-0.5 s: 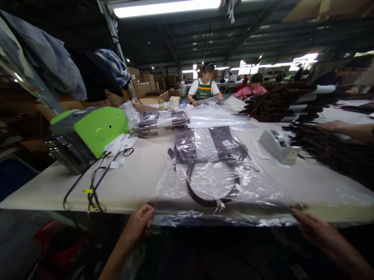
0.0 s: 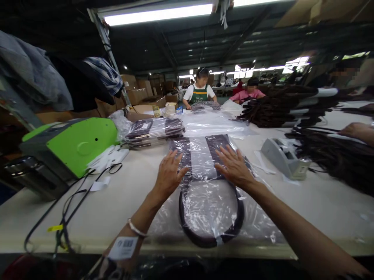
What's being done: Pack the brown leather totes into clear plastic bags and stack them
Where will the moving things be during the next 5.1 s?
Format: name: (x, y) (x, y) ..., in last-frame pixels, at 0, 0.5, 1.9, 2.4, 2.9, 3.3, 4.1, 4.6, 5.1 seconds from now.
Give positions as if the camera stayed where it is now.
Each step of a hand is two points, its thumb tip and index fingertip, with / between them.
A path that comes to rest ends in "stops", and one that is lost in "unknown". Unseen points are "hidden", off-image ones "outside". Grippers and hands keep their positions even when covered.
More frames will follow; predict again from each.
white barcode sticker: (123, 247) (131, 246) (160, 247) (172, 247) (187, 247) (190, 243) hidden hidden (106, 268)
left hand: (185, 169)/(180, 157) (184, 185)/(183, 171) (220, 203)/(220, 193) unknown
right hand: (218, 165)/(218, 153) (211, 172)/(212, 162) (270, 198)/(270, 187) (190, 246)/(179, 230) (185, 260)/(184, 251) (184, 255)/(186, 257) (176, 257)/(175, 269) (140, 262)/(140, 272) (84, 275)/(90, 278)

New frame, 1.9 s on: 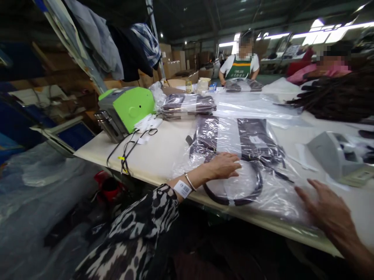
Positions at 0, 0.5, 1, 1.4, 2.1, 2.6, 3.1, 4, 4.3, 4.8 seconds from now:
white barcode sticker: (182, 188) (192, 190) (203, 192) (206, 192) hidden hidden (149, 187) (129, 186) (131, 185) (125, 188)
right hand: (296, 186)/(301, 178) (208, 189)/(202, 177) (204, 194)/(204, 189) (205, 189)/(207, 191) (198, 190)/(197, 195) (173, 185)/(173, 190) (143, 179)/(146, 182) (159, 166)/(159, 166) (157, 177)/(156, 180) (159, 166)/(162, 165)

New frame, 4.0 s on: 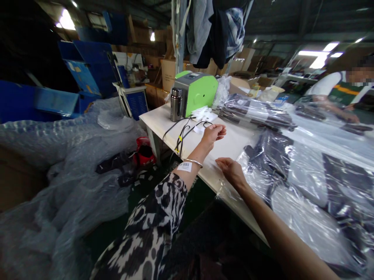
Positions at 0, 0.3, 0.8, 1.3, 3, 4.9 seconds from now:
white barcode sticker: (185, 166) (187, 167) (182, 167) (198, 172) (280, 180) (287, 139)
left hand: (222, 128)/(224, 128) (227, 128)/(229, 128) (222, 127)/(224, 127) (239, 134)/(241, 135) unknown
right hand: (217, 162)/(214, 162) (211, 172)/(209, 174) (215, 162)/(218, 163) (205, 185)/(202, 183) (301, 187)/(293, 188) (286, 139)/(288, 141)

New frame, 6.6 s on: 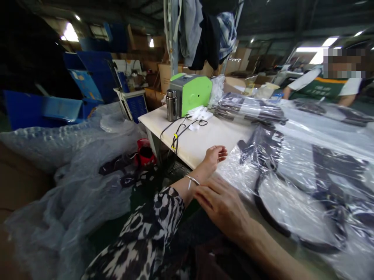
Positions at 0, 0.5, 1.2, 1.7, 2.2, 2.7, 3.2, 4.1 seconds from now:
brown leather tote in clear plastic bag: (293, 175) (293, 175) (293, 175) (293, 175) (290, 178) (277, 180) (277, 178) (284, 180)
white barcode sticker: (277, 138) (277, 138) (277, 138) (277, 138) (278, 135) (271, 135) (268, 136) (273, 136)
left hand: (223, 148)/(224, 148) (253, 153)/(251, 154) (261, 181)/(263, 171) (231, 196)/(243, 188) (275, 159)/(275, 149) (260, 161)/(262, 150) (253, 141)/(241, 137) (254, 140)/(237, 140)
right hand: (196, 193)/(194, 192) (220, 207)/(215, 207) outside outside (352, 190)/(367, 180) (340, 189)/(353, 188) (363, 176)/outside (342, 178)/(352, 169)

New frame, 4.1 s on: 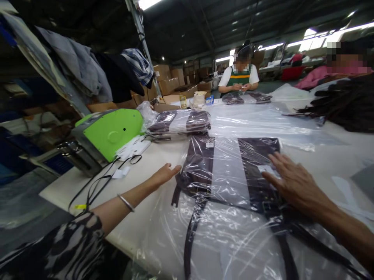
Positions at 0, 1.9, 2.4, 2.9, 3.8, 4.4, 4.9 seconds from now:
brown leather tote in clear plastic bag: (230, 194) (213, 186) (229, 203) (246, 221) (253, 214) (262, 237) (253, 220)
left hand: (181, 166)/(173, 168) (288, 147)/(281, 148) unknown

